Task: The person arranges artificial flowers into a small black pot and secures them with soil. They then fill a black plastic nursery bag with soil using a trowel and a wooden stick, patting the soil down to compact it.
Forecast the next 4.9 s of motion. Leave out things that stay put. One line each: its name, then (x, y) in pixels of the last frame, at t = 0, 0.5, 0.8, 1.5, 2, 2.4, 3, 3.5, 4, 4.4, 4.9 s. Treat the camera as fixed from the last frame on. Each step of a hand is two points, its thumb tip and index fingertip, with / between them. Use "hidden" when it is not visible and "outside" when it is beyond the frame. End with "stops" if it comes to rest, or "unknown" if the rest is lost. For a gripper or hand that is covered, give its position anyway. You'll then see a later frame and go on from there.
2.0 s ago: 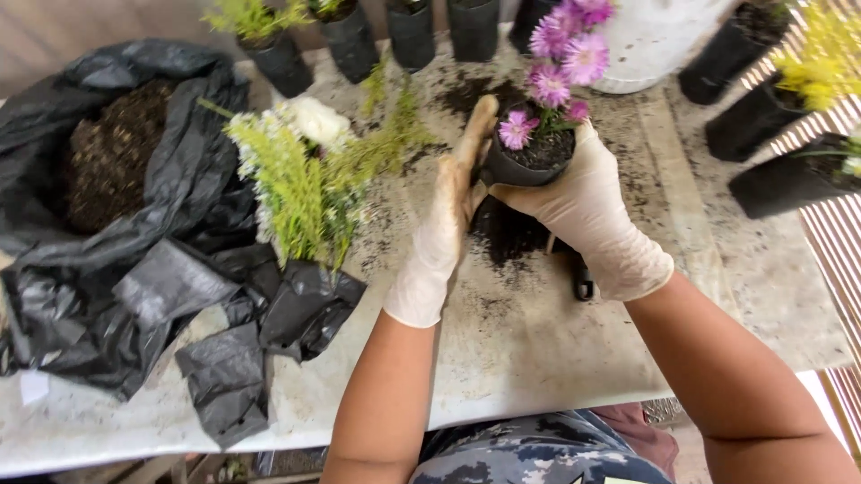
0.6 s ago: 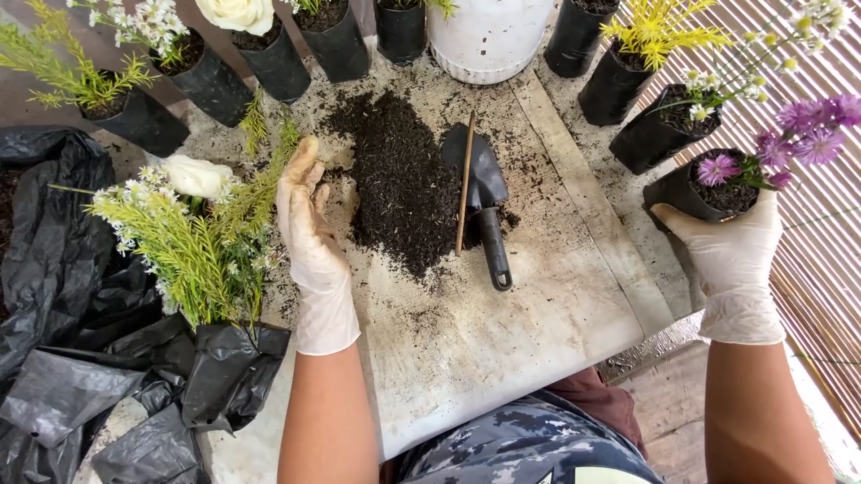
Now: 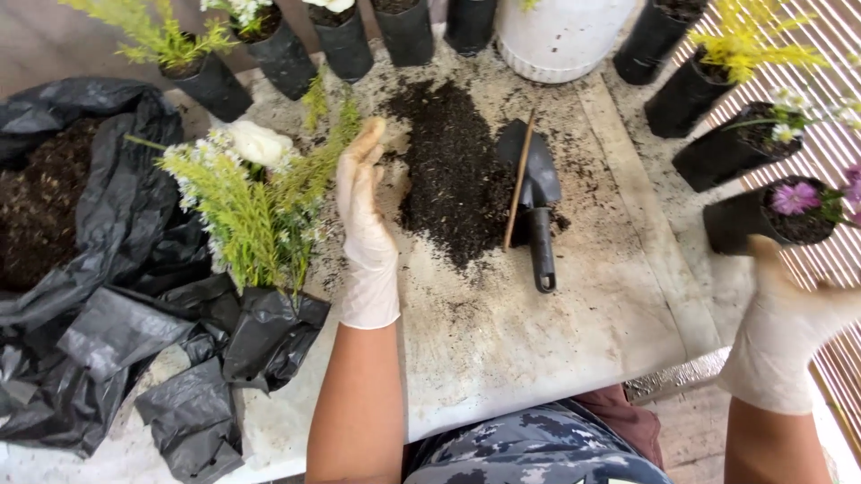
black plastic nursery bag: (274, 337) (274, 337) (274, 337) (216, 225) (385, 191) (419, 118) (407, 157) (414, 185) (421, 143) (394, 144) (295, 144)
green artificial foliage sprig: hidden hidden hidden hidden (258, 155) (207, 228) stops
left hand: (367, 167)/(378, 131) (385, 156)/(386, 135) (389, 159)/(388, 137) (350, 165)/(364, 137) (301, 152)/(331, 130) (243, 169)/(216, 136) (347, 149)/(369, 134) (343, 145)/(367, 139) (455, 193)/(424, 169) (381, 175)/(375, 158) (276, 166)/(263, 151)
right hand: (756, 230)/outside (422, 250)/(418, 229) (318, 335)/(355, 287) (280, 175)/(268, 154) (432, 164)/(433, 159) (461, 147)/(461, 127) (449, 175)/(442, 155) (430, 201)/(417, 184) (421, 165)/(417, 141) (466, 179)/(453, 163) (520, 215)/(516, 201)

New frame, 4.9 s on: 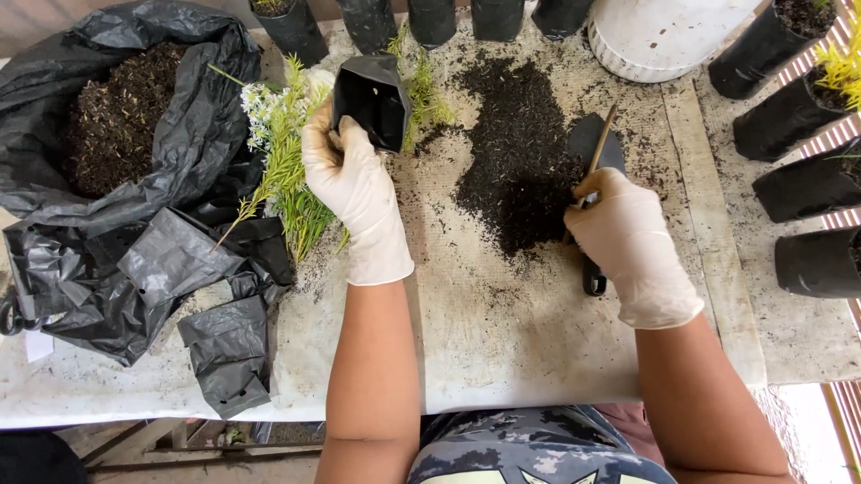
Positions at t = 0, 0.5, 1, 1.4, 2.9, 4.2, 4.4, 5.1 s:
black plastic nursery bag: (373, 102) (257, 110) (364, 77) (436, 94) (373, 92) (393, 111) (398, 117) (462, 137)
thin wooden stick: (593, 164) (403, 193) (376, 189) (353, 186) stops
black garden trowel: (595, 191) (595, 191) (593, 198) (624, 176) (477, 160) (524, 231) (514, 196) (650, 154)
left hand: (346, 122)/(338, 104) (241, 152)/(214, 139) (353, 120)/(331, 101) (403, 135)/(389, 129) (350, 126)/(347, 113) (362, 117)/(360, 108) (384, 127)/(377, 96) (464, 142)/(447, 114)
right hand: (579, 214)/(576, 200) (428, 245)/(417, 244) (580, 244)/(593, 214) (625, 227)/(631, 183) (497, 199)/(489, 176) (558, 258)/(539, 231) (541, 230)/(528, 194) (675, 177)/(699, 103)

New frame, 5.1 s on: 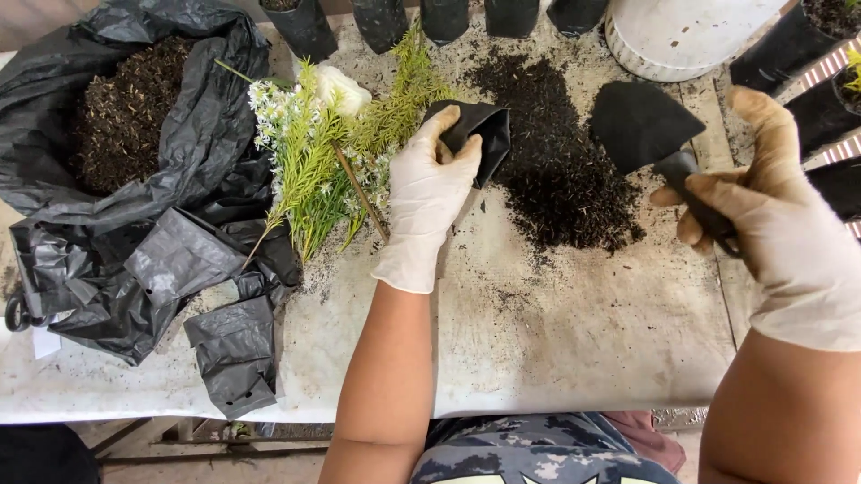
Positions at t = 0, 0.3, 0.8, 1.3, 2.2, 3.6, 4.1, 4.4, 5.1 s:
black plastic nursery bag: (474, 137) (486, 149) (484, 149) (476, 124) (493, 125) (483, 119) (479, 123) stops
black garden trowel: (670, 159) (717, 121) (746, 174) (712, 209) (621, 105) (696, 103) (730, 55) (735, 155) (715, 137)
left hand: (476, 142)/(458, 113) (455, 170)/(455, 119) (429, 154)/(455, 128) (425, 145)/(440, 123) (447, 149)/(462, 136) (450, 168)/(449, 160) (453, 166)/(446, 162) (454, 164)/(444, 161) (460, 164)/(449, 159)
right hand: (695, 183)/(723, 106) (730, 197)/(729, 104) (748, 179)/(771, 166) (720, 207)/(718, 195) (609, 100)/(611, 79) (727, 96)/(709, 82) (751, 33)/(775, 15) (756, 126)/(766, 120) (734, 142)/(730, 131)

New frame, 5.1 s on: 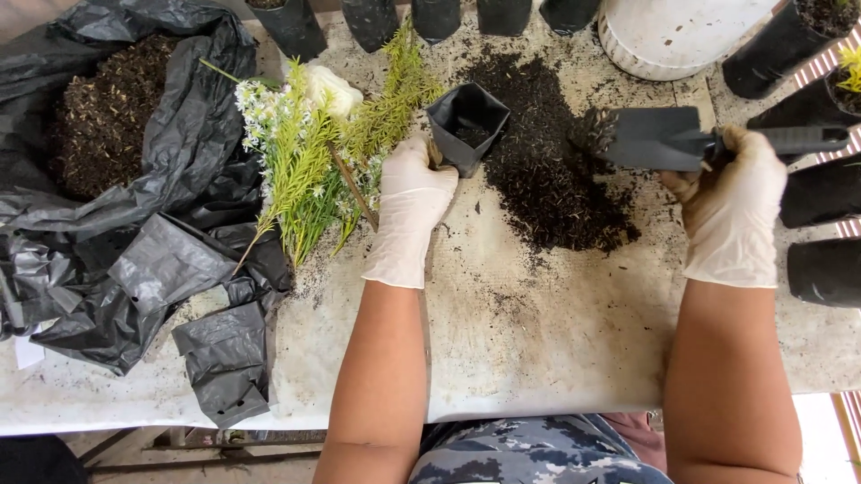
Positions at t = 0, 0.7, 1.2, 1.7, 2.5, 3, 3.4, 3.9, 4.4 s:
black plastic nursery bag: (467, 126) (469, 129) (470, 130) (469, 130) (486, 142) (486, 142) (486, 142) (493, 149) (489, 132)
black garden trowel: (706, 140) (688, 60) (714, 135) (697, 134) (630, 114) (631, 122) (636, 123) (634, 127) (721, 110)
left hand: (451, 166)/(440, 161) (446, 169)/(440, 164) (448, 171)/(447, 162) (453, 168)/(449, 154) (488, 223)/(464, 212) (658, 171)/(647, 185) (512, 230)/(559, 273) (464, 196)/(477, 152) (452, 171)/(453, 170)
right hand: (726, 144)/(722, 134) (717, 45)/(750, 27) (749, 127)/(755, 111) (728, 129)/(724, 130) (637, 113)/(674, 89) (642, 112)/(676, 93) (650, 111)/(672, 101) (644, 122)/(673, 103) (711, 102)/(750, 96)

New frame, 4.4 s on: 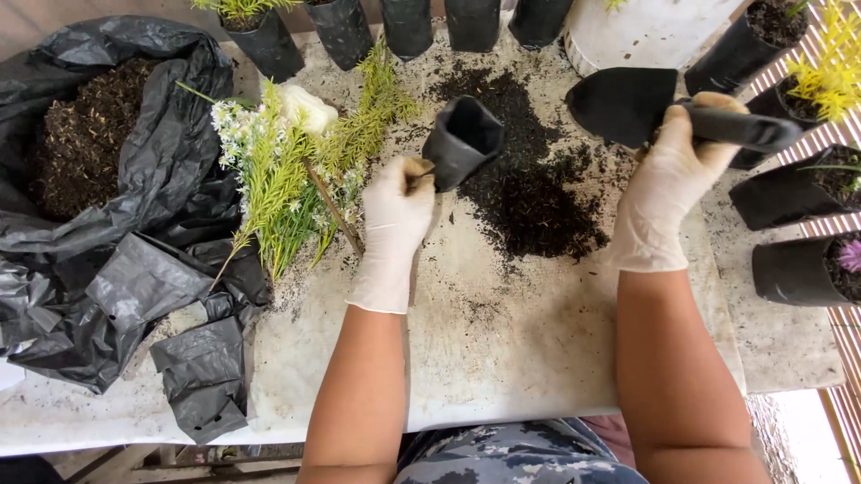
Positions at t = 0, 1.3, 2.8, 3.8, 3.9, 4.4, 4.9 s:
black garden trowel: (677, 116) (586, 75) (592, 108) (634, 183) (644, 180) (606, 91) (664, 128)
right hand: (669, 109)/(701, 102) (579, 65)/(611, 47) (599, 96)/(623, 84) (653, 177)/(644, 175) (666, 179)/(662, 168) (611, 76)/(642, 66) (667, 125)/(690, 115)

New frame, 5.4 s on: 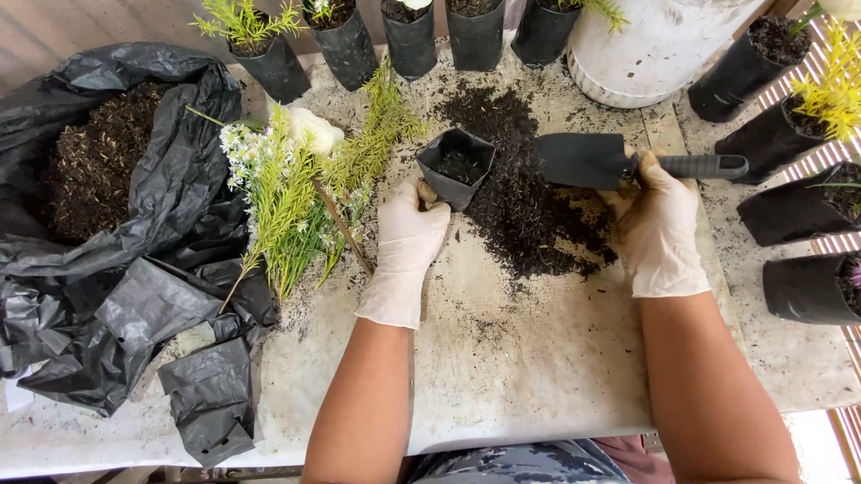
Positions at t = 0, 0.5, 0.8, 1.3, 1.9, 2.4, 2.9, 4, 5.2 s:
black garden trowel: (631, 164) (623, 117) (661, 116) (636, 182) (635, 118) (684, 142) (624, 171) (653, 140) (677, 155)
right hand: (645, 151)/(660, 153) (642, 105)/(659, 95) (674, 106)/(711, 88) (649, 164)/(656, 169) (657, 105)/(673, 89) (693, 123)/(722, 115) (643, 150)/(647, 161) (662, 137)/(683, 125) (686, 133)/(714, 114)

